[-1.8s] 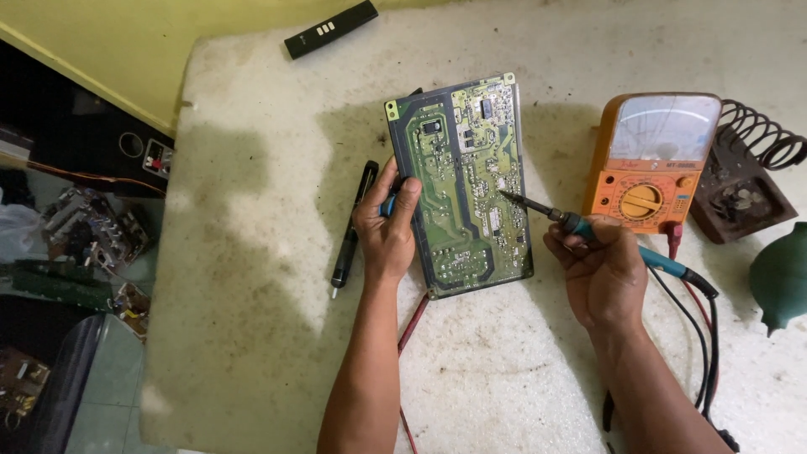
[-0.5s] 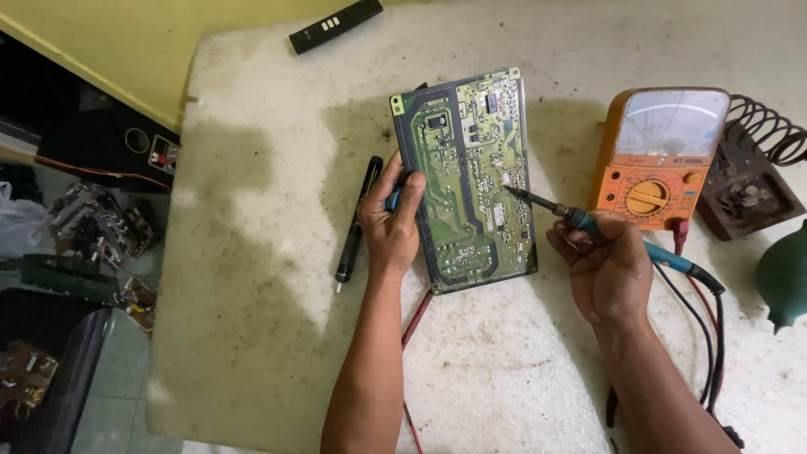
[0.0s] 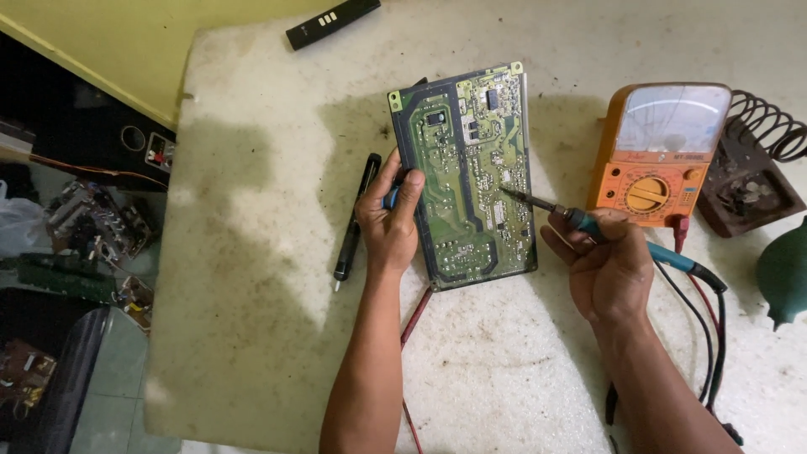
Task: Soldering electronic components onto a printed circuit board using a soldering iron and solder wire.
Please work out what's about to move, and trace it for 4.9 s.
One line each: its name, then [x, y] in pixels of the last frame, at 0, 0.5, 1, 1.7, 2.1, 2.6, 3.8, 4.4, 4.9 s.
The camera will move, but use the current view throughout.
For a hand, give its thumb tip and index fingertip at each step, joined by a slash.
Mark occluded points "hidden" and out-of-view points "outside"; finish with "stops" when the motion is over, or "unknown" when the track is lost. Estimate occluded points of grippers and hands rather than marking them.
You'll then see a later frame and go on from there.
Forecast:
teal soldering iron: [604, 230] [603, 227] [648, 223] [633, 233] [635, 236] [630, 236] [620, 232] [615, 233] [613, 233]
right hand: [607, 224]/[593, 217] [607, 223]/[595, 215] [658, 221]/[645, 215] [638, 230]/[634, 232] [628, 229]/[628, 236] [626, 230]/[625, 234] [615, 228]/[610, 231] stops

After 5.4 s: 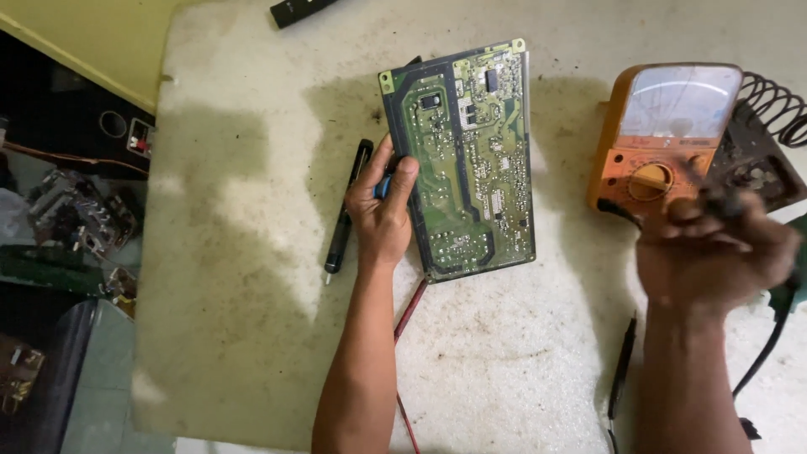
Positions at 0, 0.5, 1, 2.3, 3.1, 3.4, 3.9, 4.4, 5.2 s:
teal soldering iron: [731, 211] [761, 207] [752, 206] [728, 207] [723, 206] [723, 206] [721, 204] [666, 214] [629, 215]
right hand: [754, 217]/[722, 237] [787, 214]/[755, 230] [773, 214]/[749, 234] [747, 212]/[737, 220] [742, 213]/[733, 222] [742, 212]/[737, 218] [741, 211]/[735, 219] [667, 213]/[666, 211] [620, 211]/[620, 211]

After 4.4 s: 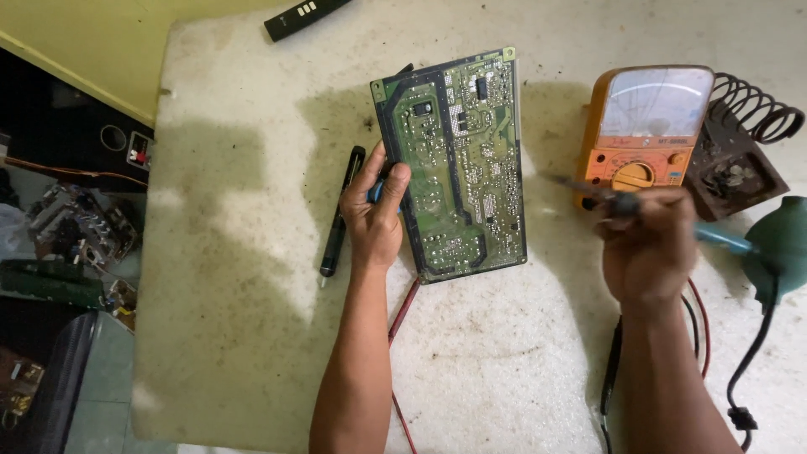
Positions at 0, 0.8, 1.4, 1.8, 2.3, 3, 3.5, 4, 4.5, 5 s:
teal soldering iron: [646, 213] [611, 215] [610, 214] [608, 212] [612, 212] [609, 211] [610, 211] [610, 210] [609, 209] [619, 205]
right hand: [647, 212]/[646, 209] [602, 211]/[602, 211] [602, 211]/[605, 211] [600, 209]/[601, 211] [606, 207]/[604, 211] [602, 205]/[602, 209] [604, 206]/[602, 208] [604, 203]/[603, 207] [603, 203]/[602, 207] [624, 203]/[621, 205]

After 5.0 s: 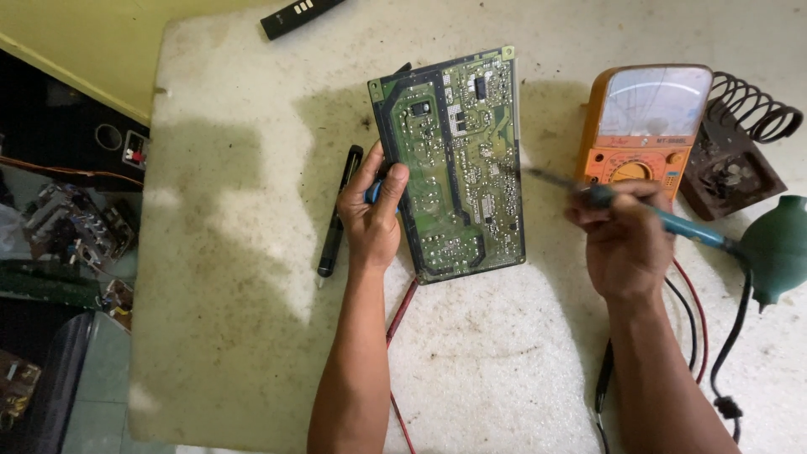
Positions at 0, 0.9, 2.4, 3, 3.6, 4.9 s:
green printed circuit board: [450, 164] [431, 173] [459, 158] [437, 144] [454, 163] [447, 167]
teal soldering iron: [618, 204] outside [757, 190] stops
small blue solder spool: [373, 193] [363, 198] [396, 220] [383, 216] [371, 211] [370, 202]
left hand: [400, 174]/[382, 144] [386, 171]/[368, 149] [415, 181]/[403, 148] [394, 175]/[371, 156] [407, 192]/[388, 159] [400, 184]/[382, 151]
right hand: [622, 202]/[620, 204] outside [516, 211]/[506, 197] [500, 199]/[496, 180] [496, 215]/[495, 204] [490, 203]/[486, 189]

